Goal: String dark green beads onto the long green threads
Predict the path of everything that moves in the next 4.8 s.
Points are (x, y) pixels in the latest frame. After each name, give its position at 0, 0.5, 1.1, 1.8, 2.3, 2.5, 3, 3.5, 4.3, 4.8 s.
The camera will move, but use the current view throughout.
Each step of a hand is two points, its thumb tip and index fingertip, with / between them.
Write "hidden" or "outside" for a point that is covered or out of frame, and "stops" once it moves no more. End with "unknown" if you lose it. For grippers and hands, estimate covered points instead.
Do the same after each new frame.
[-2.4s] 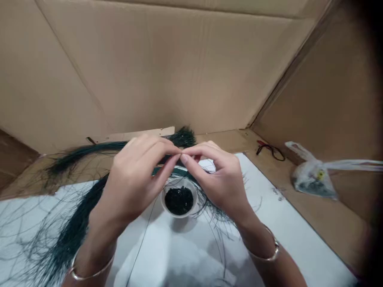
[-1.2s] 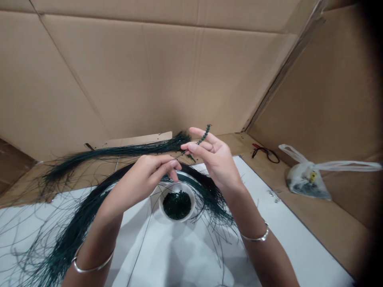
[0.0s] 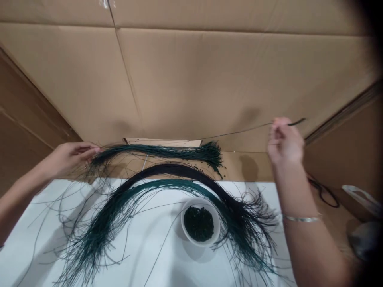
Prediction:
long green thread with beads: (205, 137) (140, 153) hidden hidden hidden hidden hidden hidden hidden hidden
long green thread with beads: hidden hidden hidden (177, 174) (216, 176) (222, 163) (213, 161) (221, 157) (226, 169) (221, 165)
left hand: (106, 150)/(102, 153) (132, 153)/(133, 150) (116, 163)/(114, 167) (163, 182)/(158, 186) (224, 182)/(218, 186) (222, 164)/(222, 167) (213, 159)/(212, 161) (217, 155)/(217, 155) (173, 136)/(174, 138) (213, 163)/(208, 167)
right hand: (273, 123)/(279, 122) (148, 159)/(143, 143) (146, 142)/(148, 136) (193, 171)/(194, 177) (214, 170)/(216, 177) (219, 165)/(217, 166) (216, 166)/(217, 164) (231, 156)/(224, 152) (317, 202)/(307, 205) (248, 161)/(239, 164)

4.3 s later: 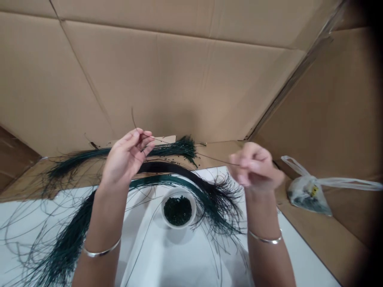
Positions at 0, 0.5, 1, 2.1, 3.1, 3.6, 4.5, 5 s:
long green thread with beads: (189, 152) (188, 152) (202, 146) (188, 149) (189, 152) (171, 155) (177, 164) (184, 164)
left hand: (142, 131)/(142, 133) (178, 150)/(176, 155) (197, 160)/(196, 165) (187, 147)/(186, 145) (193, 157)/(190, 160) (171, 149)/(165, 154) (177, 164)/(171, 172) (184, 166)/(178, 174)
right hand: (244, 161)/(244, 167) (210, 145)/(205, 151) (199, 142)/(196, 141) (191, 149)/(186, 146) (189, 152)/(189, 156) (179, 167)/(175, 173) (185, 164)/(182, 162) (194, 159)/(194, 155)

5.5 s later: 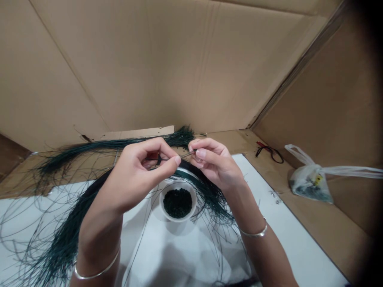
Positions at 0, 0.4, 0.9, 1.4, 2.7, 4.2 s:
left hand: (180, 161)/(175, 167) (180, 160)/(175, 167) (181, 159)/(174, 166) (181, 159)/(174, 166) (184, 162)/(178, 170) (177, 152)/(177, 157)
right hand: (194, 153)/(195, 146) (194, 154)/(194, 147) (192, 154)/(195, 147) (190, 155)/(194, 150) (186, 162)/(187, 151) unknown

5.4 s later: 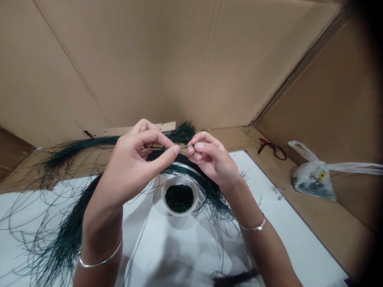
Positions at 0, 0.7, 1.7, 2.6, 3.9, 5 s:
left hand: (177, 147)/(176, 152) (177, 147)/(177, 153) (178, 149)/(178, 155) (177, 150)/(174, 155) (176, 154)/(176, 158) (179, 154)/(179, 156)
right hand: (193, 145)/(194, 143) (191, 144)/(187, 144) (191, 146)/(185, 144) (189, 149)/(187, 146) stops

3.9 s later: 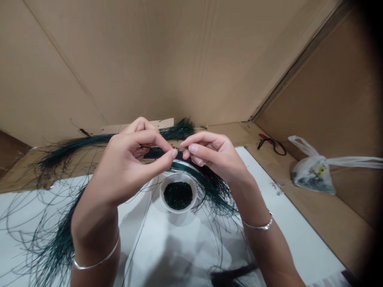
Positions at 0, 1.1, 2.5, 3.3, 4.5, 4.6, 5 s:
long green thread with beads: (178, 151) (180, 151) (178, 149) (178, 149) (170, 148) (170, 148) (167, 148)
left hand: (173, 151)/(173, 155) (175, 151)/(176, 153) (177, 148)/(177, 148) (175, 149)/(177, 149) (164, 148)/(166, 150) (164, 147)/(165, 150) (159, 145)/(162, 151)
right hand: (187, 147)/(183, 145) (187, 148)/(186, 144) (185, 150)/(186, 147) (185, 149)/(184, 147) (185, 183)/(175, 181) (185, 185)/(178, 188) (179, 183)/(180, 187)

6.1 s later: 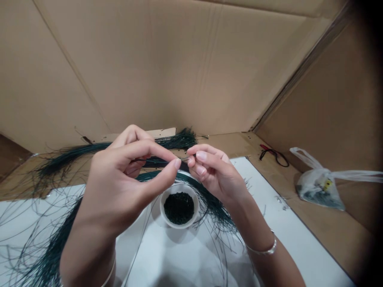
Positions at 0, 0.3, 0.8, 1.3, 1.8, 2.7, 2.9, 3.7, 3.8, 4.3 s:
long green thread with beads: (182, 160) (180, 158) (183, 161) (183, 162) (183, 162) (183, 164) (184, 164) (185, 168) stops
right hand: (195, 153)/(190, 152) (193, 155)/(193, 152) (190, 158)/(193, 152) (189, 161)/(194, 154) (186, 164)/(190, 158) (188, 164)/(189, 159) (188, 165)/(190, 160) (190, 168)/(190, 163) (191, 169)/(189, 163) (192, 169)/(192, 164)

